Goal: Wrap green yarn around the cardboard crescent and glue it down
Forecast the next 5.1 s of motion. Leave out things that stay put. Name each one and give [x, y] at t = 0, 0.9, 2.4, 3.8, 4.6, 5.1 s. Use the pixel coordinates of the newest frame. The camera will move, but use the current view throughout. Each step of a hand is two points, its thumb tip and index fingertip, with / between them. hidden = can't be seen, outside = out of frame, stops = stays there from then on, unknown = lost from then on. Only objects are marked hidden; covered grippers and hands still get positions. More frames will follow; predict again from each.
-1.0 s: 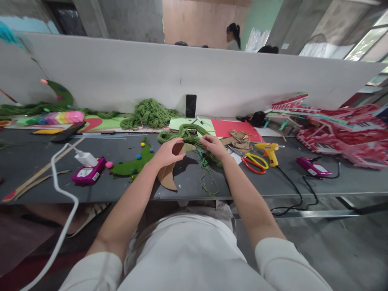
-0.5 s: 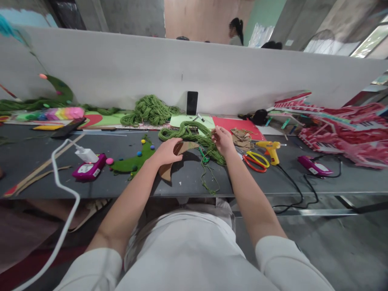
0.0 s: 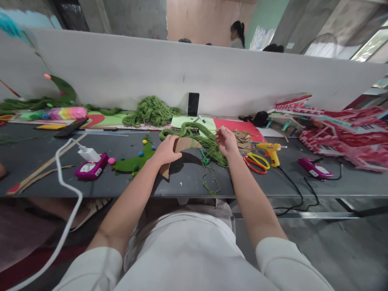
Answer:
brown cardboard crescent: [173, 150] [170, 141] [167, 141] [170, 142] [168, 140] [164, 139]
left hand: [180, 153]/[179, 138] [172, 146]/[173, 129] [169, 146]/[168, 130] [173, 147]/[173, 131] [170, 146]/[169, 131] [165, 144]/[163, 130]
right hand: [220, 126]/[220, 132] [193, 144]/[193, 142] [251, 126]/[244, 129] [205, 134]/[206, 139] [221, 126]/[222, 132] [238, 123]/[237, 132]

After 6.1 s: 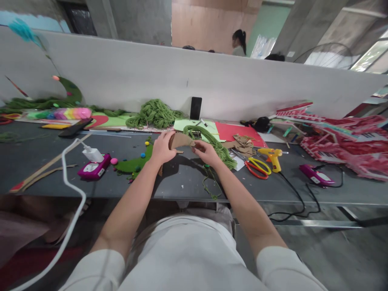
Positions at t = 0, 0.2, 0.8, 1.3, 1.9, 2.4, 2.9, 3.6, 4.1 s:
brown cardboard crescent: [173, 143] [171, 144] [173, 144] [167, 140] [165, 142] [167, 143] [169, 141] [168, 146] [162, 150]
left hand: [173, 149]/[175, 132] [172, 149]/[174, 133] [173, 150]/[176, 135] [171, 145]/[167, 130] [171, 145]/[168, 135] [170, 149]/[168, 133] [169, 150]/[173, 132] [171, 146]/[177, 138] [165, 144]/[174, 136]
right hand: [192, 150]/[192, 144] [200, 144]/[200, 148] [218, 134]/[218, 139] [211, 137]/[212, 143] [208, 148]/[209, 153] [229, 134]/[228, 139] [240, 128]/[238, 136] [240, 130]/[239, 135] [244, 130]/[240, 137]

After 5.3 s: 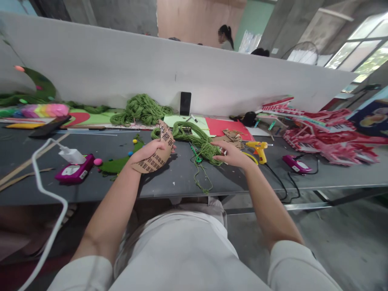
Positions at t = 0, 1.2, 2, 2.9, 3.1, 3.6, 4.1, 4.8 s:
brown cardboard crescent: [160, 154] [160, 152] [152, 145] [152, 147] [154, 147] [156, 152] [158, 151] [159, 154]
loose green yarn strand: [202, 176] [207, 85] [177, 169] [234, 116] [273, 115] [258, 146] stops
yellow hot glue gun: [259, 149] [259, 149] [259, 149] [259, 149] [259, 149] [259, 149] [273, 140] [278, 136]
left hand: [167, 149]/[175, 145] [166, 149]/[174, 145] [155, 137]/[161, 134] [157, 138]/[162, 134] [158, 139]/[163, 134] [164, 142]/[169, 139] [166, 144]/[170, 141] [169, 147]/[174, 145]
right hand: [214, 157]/[210, 144] [213, 67]/[212, 68] [190, 167]/[182, 160] [240, 115]/[236, 113] [274, 108]/[277, 107] [268, 147]/[269, 147] [263, 140]/[264, 141] [273, 132]/[274, 139]

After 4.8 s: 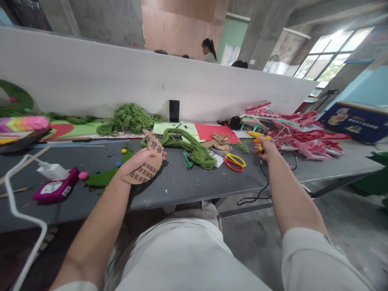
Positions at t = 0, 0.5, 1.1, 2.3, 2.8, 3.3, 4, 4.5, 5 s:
brown cardboard crescent: [150, 163] [153, 165] [154, 165] [240, 141] [251, 140] [228, 134] [160, 190] [162, 195] [162, 194]
yellow hot glue gun: [259, 138] [262, 125] [256, 130] [270, 128] [293, 128] [274, 128] [196, 169] [191, 171] [191, 175]
left hand: [160, 155]/[165, 153] [165, 157]/[167, 155] [167, 158]/[168, 157] [240, 133]/[249, 137] [254, 132]/[258, 140] [233, 130]/[227, 133] [161, 179]/[155, 186] [165, 183]/[160, 187] [174, 195]/[161, 187]
right hand: [256, 135]/[257, 141] [260, 128]/[262, 131] [257, 133]/[254, 136] [271, 130]/[266, 143] [295, 129]/[285, 144] [267, 135]/[262, 138] [193, 178]/[191, 179] [191, 176]/[191, 180] [189, 183]/[190, 183]

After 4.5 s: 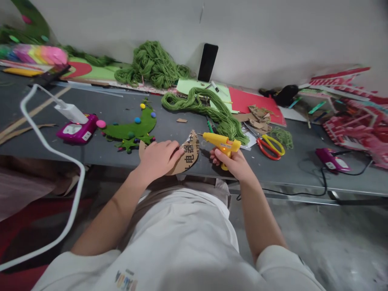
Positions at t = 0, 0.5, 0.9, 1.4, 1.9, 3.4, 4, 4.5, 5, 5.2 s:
brown cardboard crescent: [177, 162] [177, 161] [178, 160] [177, 159] [179, 158] [181, 158] [181, 157] [181, 157] [187, 143] [177, 141]
yellow hot glue gun: [222, 145] [221, 151] [219, 150] [220, 149] [243, 149] [316, 148] [322, 147] stops
left hand: [182, 150]/[176, 153] [190, 165]/[177, 153] [189, 164]/[177, 153] [190, 163]/[177, 153] [189, 163]/[178, 152] [188, 163]/[177, 153] [188, 163]/[177, 151] [189, 163]/[177, 152] [196, 145]/[190, 134] [221, 131]/[223, 117]
right hand: [214, 150]/[212, 154] [209, 157]/[210, 156] [208, 156]/[205, 150] [210, 156]/[207, 151] [231, 158]/[230, 158] [307, 157]/[319, 157] [232, 143]/[234, 136] [234, 140]/[232, 137] [242, 123]/[242, 125] [242, 121]/[241, 124]

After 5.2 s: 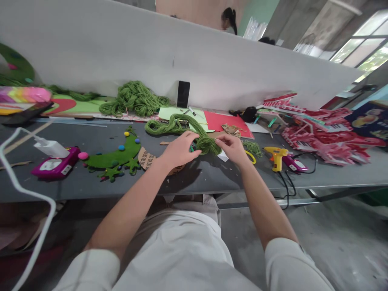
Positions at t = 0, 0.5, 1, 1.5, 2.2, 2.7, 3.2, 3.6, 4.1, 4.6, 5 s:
long green yarn skein: [187, 127] [188, 129] [188, 130] [189, 132] [190, 133] [187, 135] [190, 135] [191, 132] [204, 131] [209, 132] [210, 133]
left hand: [199, 152]/[199, 140] [206, 145]/[207, 147] [200, 136]/[195, 142] [188, 125]/[189, 131] [187, 121]/[187, 128] [194, 124]/[194, 136] [199, 126]/[199, 133] [207, 155]/[205, 142] [220, 111]/[218, 111] [232, 123]/[235, 117] [196, 133]/[195, 126]
right hand: [215, 142]/[215, 143] [226, 135]/[223, 140] [238, 143]/[245, 151] [247, 146]/[254, 156] [270, 126]/[274, 120] [201, 145]/[201, 142] [263, 110]/[259, 113] [341, 69]/[326, 59] [276, 117]/[269, 118] [215, 139]/[219, 127] [237, 128]/[236, 128]

